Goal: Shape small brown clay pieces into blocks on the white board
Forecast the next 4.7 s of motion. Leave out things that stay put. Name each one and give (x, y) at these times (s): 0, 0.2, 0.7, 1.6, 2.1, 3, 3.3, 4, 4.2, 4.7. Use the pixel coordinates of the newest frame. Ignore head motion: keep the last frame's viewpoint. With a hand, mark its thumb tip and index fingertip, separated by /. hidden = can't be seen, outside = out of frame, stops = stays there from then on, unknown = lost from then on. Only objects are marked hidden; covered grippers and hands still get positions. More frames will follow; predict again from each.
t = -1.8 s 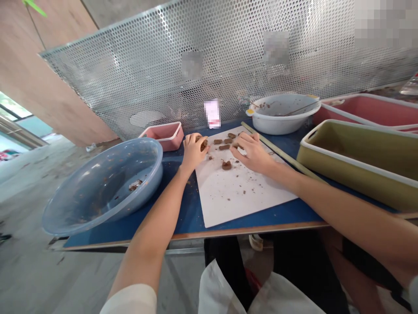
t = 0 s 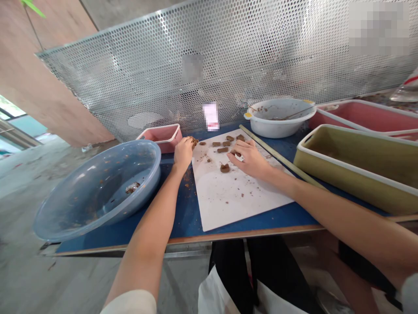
left hand: (191, 143)/(196, 141) (190, 143)/(196, 140) (194, 146)/(192, 140) (193, 144)/(196, 143) (192, 143)/(195, 143) (197, 142)/(197, 143) (196, 142)/(195, 135) (201, 141)/(199, 144) (201, 140)/(199, 146) (198, 137)/(201, 143)
right hand: (228, 154)/(234, 159) (228, 154)/(235, 159) (228, 154)/(234, 160) (228, 155)/(234, 159) (242, 134)/(245, 146) (247, 131)/(248, 140) (245, 133)/(247, 140) (238, 137)/(240, 151) (234, 141)/(239, 153) (223, 185)/(225, 187)

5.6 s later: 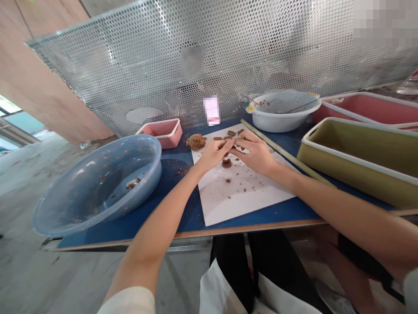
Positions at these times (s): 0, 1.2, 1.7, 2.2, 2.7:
small brown clay piece: (229, 143) (231, 143) (232, 140) (234, 138) (241, 134)
left hand: (235, 138)/(225, 156) (232, 143)/(220, 155) (231, 142)/(221, 155) (232, 141)/(219, 155) (220, 134)/(216, 148)
right hand: (228, 148)/(229, 150) (228, 146)/(231, 147) (229, 144)/(231, 144) (230, 141)/(234, 144) (244, 133)/(244, 143)

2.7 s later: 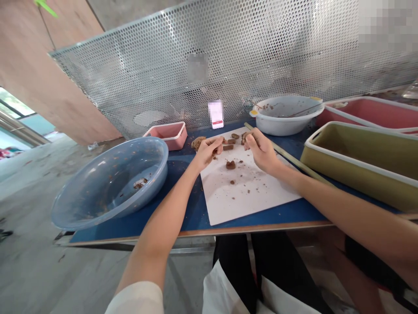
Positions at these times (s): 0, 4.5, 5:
small brown clay piece: (245, 137) (221, 121) hidden
left hand: (225, 137)/(221, 150) (213, 101)/(234, 98) (221, 107)/(241, 110)
right hand: (249, 135)/(248, 145) (211, 99)/(201, 70) (202, 109)/(197, 71)

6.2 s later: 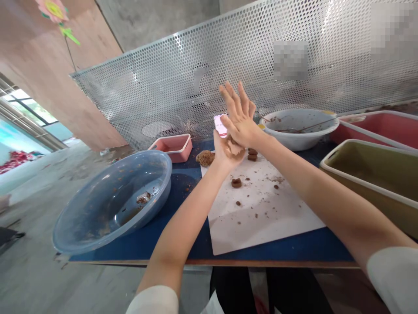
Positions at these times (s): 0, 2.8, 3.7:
left hand: (218, 128)/(239, 120) (221, 131)/(234, 129) (211, 130)/(226, 128)
right hand: (219, 118)/(218, 86) (216, 118)/(213, 97) (216, 121)/(216, 104)

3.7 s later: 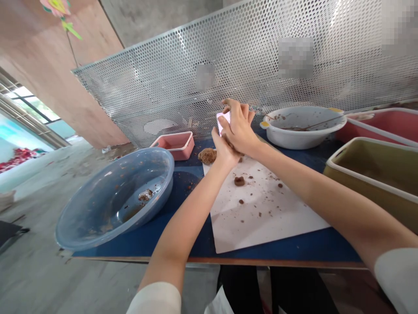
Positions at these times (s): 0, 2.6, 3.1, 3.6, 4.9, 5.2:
right hand: (219, 117)/(219, 100) (215, 118)/(211, 102) (217, 116)/(214, 102) (225, 109)/(225, 95) (222, 114)/(222, 99) (222, 117)/(220, 111)

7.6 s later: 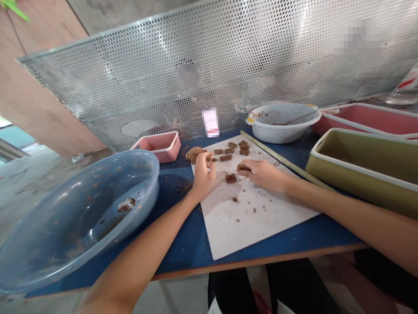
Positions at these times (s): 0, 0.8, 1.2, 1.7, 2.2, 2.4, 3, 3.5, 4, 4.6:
small brown clay piece: (243, 167) (244, 173) (244, 170) (243, 169) (242, 169) (242, 170) (244, 173) (245, 177) (243, 172) (250, 176)

